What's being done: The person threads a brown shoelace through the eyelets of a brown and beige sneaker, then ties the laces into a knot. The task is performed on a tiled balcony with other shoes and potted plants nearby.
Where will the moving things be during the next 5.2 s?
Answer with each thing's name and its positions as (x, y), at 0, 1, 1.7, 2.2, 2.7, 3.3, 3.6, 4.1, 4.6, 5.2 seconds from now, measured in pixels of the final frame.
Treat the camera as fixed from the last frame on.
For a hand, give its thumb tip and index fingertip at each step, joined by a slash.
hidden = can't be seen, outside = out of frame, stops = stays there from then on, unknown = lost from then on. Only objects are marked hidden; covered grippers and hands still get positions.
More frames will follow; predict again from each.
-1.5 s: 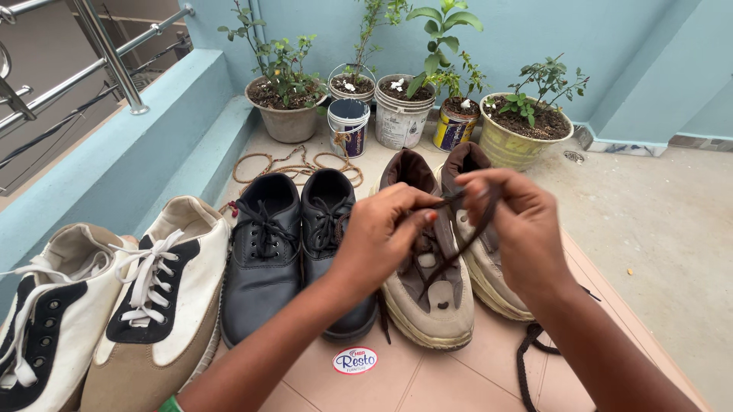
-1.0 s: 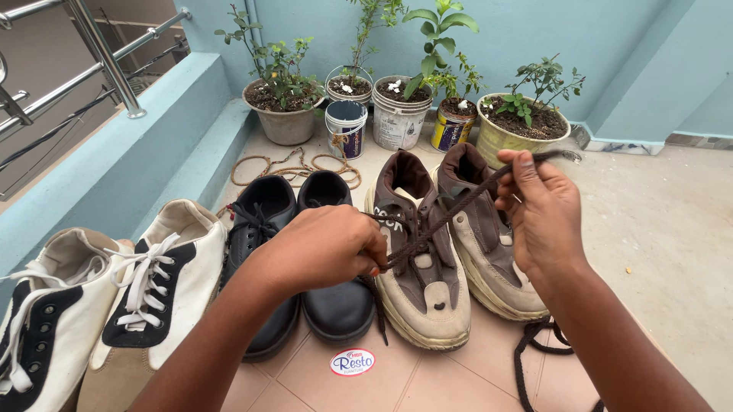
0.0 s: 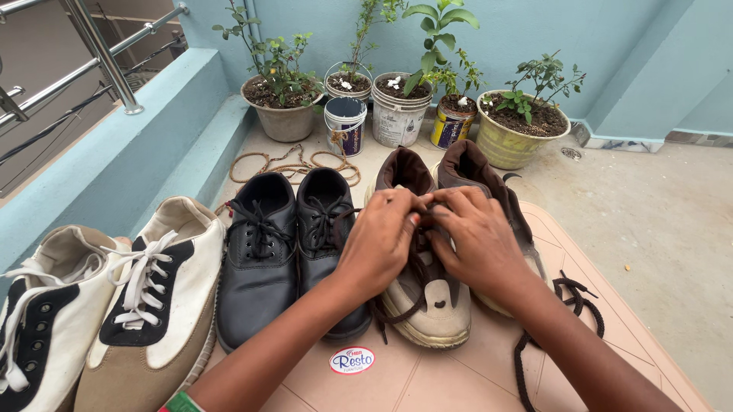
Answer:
left hand: (416, 212)/(417, 204) (411, 209)/(404, 209) (421, 224)/(423, 215) (420, 223)/(418, 221) (421, 224)/(419, 223) (420, 227)/(410, 215) (421, 229)/(410, 212) (422, 229)/(413, 216) (425, 232)/(415, 212) (423, 228)/(403, 211)
right hand: (433, 236)/(428, 213) (415, 229)/(450, 223) (443, 222)/(444, 227) (444, 223)/(445, 228) (442, 223)/(444, 228) (440, 224)/(442, 225) (445, 233)/(439, 226) (432, 241)/(439, 230) stops

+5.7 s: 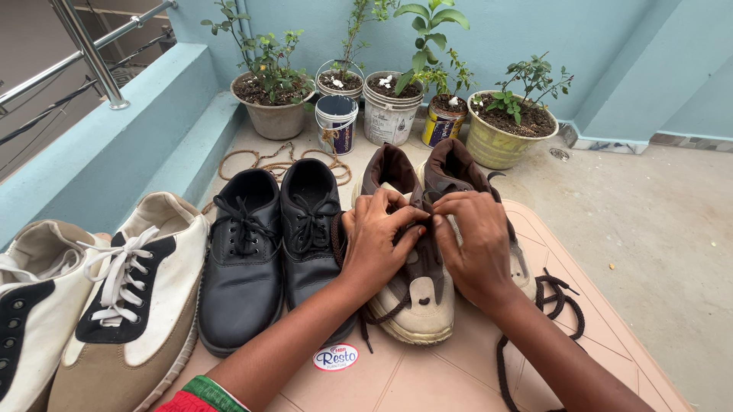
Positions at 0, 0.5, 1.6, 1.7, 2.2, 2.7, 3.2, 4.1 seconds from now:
brown shoelace: (410, 261) (416, 246) (429, 240) (426, 240) (409, 254) (429, 233) (467, 205) (409, 230)
left hand: (423, 230)/(425, 218) (415, 225)/(417, 216) (421, 231)/(422, 220) (419, 229)/(420, 222) (407, 222)/(411, 218) (421, 235)/(424, 212) (417, 232)/(422, 215) (382, 216)/(383, 212)
right hand: (441, 215)/(442, 213) (424, 237)/(425, 201) (457, 210)/(452, 205) (445, 213)/(441, 204) (420, 232)/(416, 212) (459, 204)/(454, 200) (527, 176)/(523, 171) (446, 216)/(447, 217)

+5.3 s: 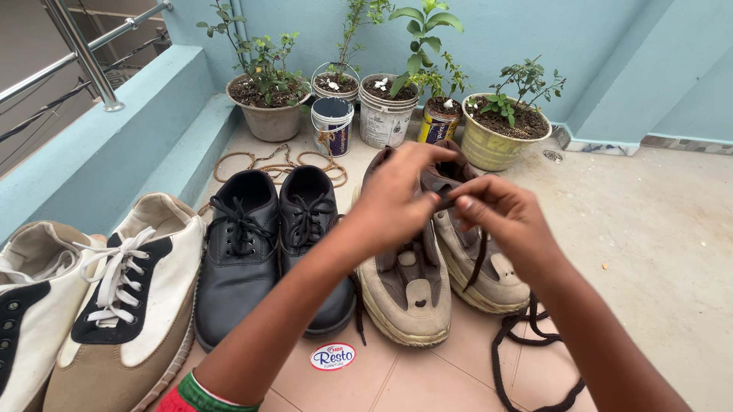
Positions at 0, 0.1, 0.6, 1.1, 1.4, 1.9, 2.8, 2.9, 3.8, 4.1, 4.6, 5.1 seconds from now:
brown shoelace: (447, 201) (463, 241) (431, 184) (442, 193) (433, 256) (411, 247) (392, 244) (392, 244) (397, 246) (392, 250) (394, 247) (398, 238)
left hand: (434, 194)/(447, 157) (448, 209)/(462, 172) (388, 169)/(390, 167) (397, 203)/(409, 200) (401, 195)/(406, 189) (387, 220)/(399, 192) (381, 230)/(384, 222) (381, 229)/(385, 222) (388, 229)/(380, 223) (387, 225)/(377, 217) (389, 214)/(382, 210) (390, 219)/(387, 210)
right hand: (463, 205)/(455, 196) (455, 212)/(447, 202) (489, 191)/(478, 187) (511, 181)/(495, 176) (477, 187)/(468, 175) (421, 215)/(417, 211) (405, 227)/(405, 222) (405, 227)/(405, 222) (400, 221)/(400, 219) (398, 225)/(392, 207) (396, 226)/(395, 214) (398, 212)/(400, 202)

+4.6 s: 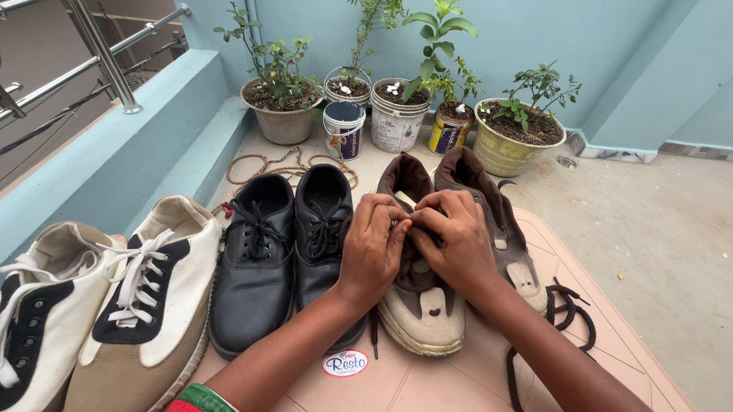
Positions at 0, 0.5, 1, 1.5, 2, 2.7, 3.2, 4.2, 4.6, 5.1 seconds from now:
brown shoelace: (412, 254) (416, 245) (408, 247) (422, 241) (415, 239) (419, 247) (410, 236) (385, 223) (434, 209) (392, 210)
left hand: (408, 221)/(401, 216) (409, 226)/(406, 216) (401, 217)/(397, 210) (409, 228)/(408, 216) (400, 217)/(401, 207) (404, 217)/(404, 209) (392, 206)/(391, 200) (357, 210)/(375, 187) (416, 209)/(420, 205) (383, 122)/(406, 117)
right hand: (414, 232)/(413, 220) (417, 219)/(419, 209) (413, 231)/(412, 217) (424, 213)/(421, 205) (414, 229)/(411, 214) (423, 217)/(417, 197) (414, 235)/(409, 214) (429, 212)/(428, 193) (469, 181)/(470, 168) (412, 240)/(408, 238)

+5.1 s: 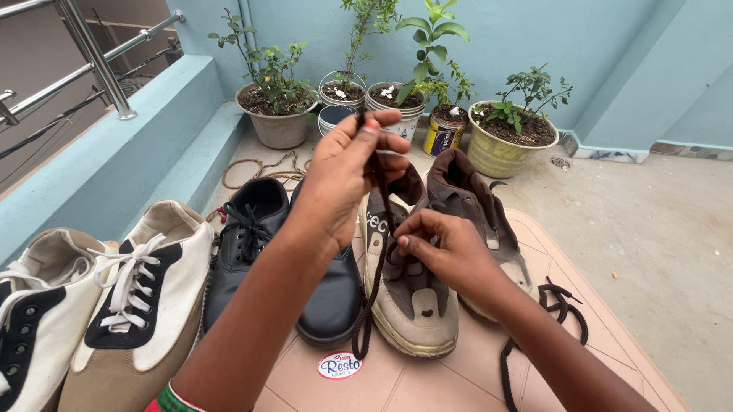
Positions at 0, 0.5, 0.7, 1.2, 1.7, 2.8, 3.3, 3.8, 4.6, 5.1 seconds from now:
brown shoelace: (383, 212) (394, 239) (404, 262) (406, 252) (413, 250) (415, 247) (421, 239) (416, 241) (426, 228) (415, 243)
left hand: (372, 124)/(394, 119) (396, 142)/(409, 147) (420, 193)/(417, 193) (406, 224)/(408, 220) (411, 227)/(413, 225) (413, 228)/(415, 223) (414, 224)/(417, 205) (417, 227)/(420, 220) (423, 231)/(427, 219) (417, 224)/(418, 217)
right hand: (403, 241)/(399, 239) (440, 214)/(432, 207) (423, 225)/(421, 202) (424, 221)/(423, 214) (444, 234)/(426, 219) (429, 236)/(434, 221) (439, 221)/(444, 219) (431, 226)/(434, 211) (450, 213)/(451, 205) (425, 228)/(426, 218)

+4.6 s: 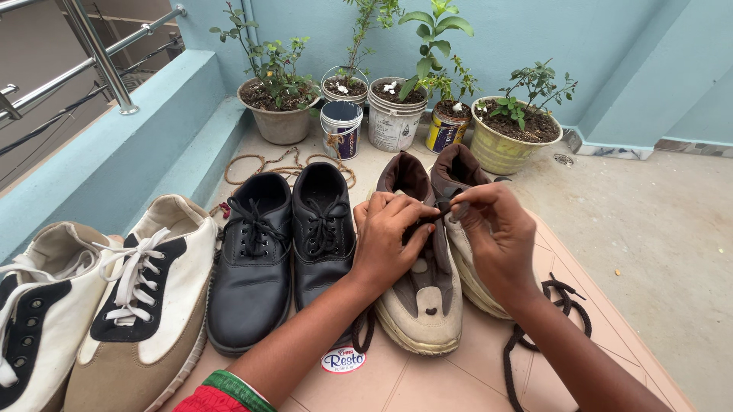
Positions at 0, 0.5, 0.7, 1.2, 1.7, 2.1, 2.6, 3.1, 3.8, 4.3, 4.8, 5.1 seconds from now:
brown shoelace: (433, 223) (422, 239) (426, 231) (456, 217) (447, 221) (428, 227) (428, 227) (426, 231) (415, 214) (429, 220) (415, 234) (413, 233)
left hand: (429, 227)/(434, 215) (424, 219)/(426, 212) (420, 217)/(428, 199) (429, 222)/(431, 216) (422, 207)/(404, 194) (393, 220)/(390, 218) (388, 223)/(385, 220) (432, 203)/(439, 199) (417, 184)/(422, 178) (411, 199)/(417, 189) (400, 216)/(404, 208) (402, 215)/(405, 205)
right hand: (457, 209)/(459, 200) (431, 223)/(433, 214) (449, 211)/(445, 205) (467, 202)/(467, 184) (439, 217)/(436, 213) (459, 203)/(449, 211) (468, 199)/(464, 200) (440, 217)/(438, 206) (455, 197)/(458, 175) (455, 181)/(448, 171) (426, 206)/(423, 198) (423, 215)/(423, 204)

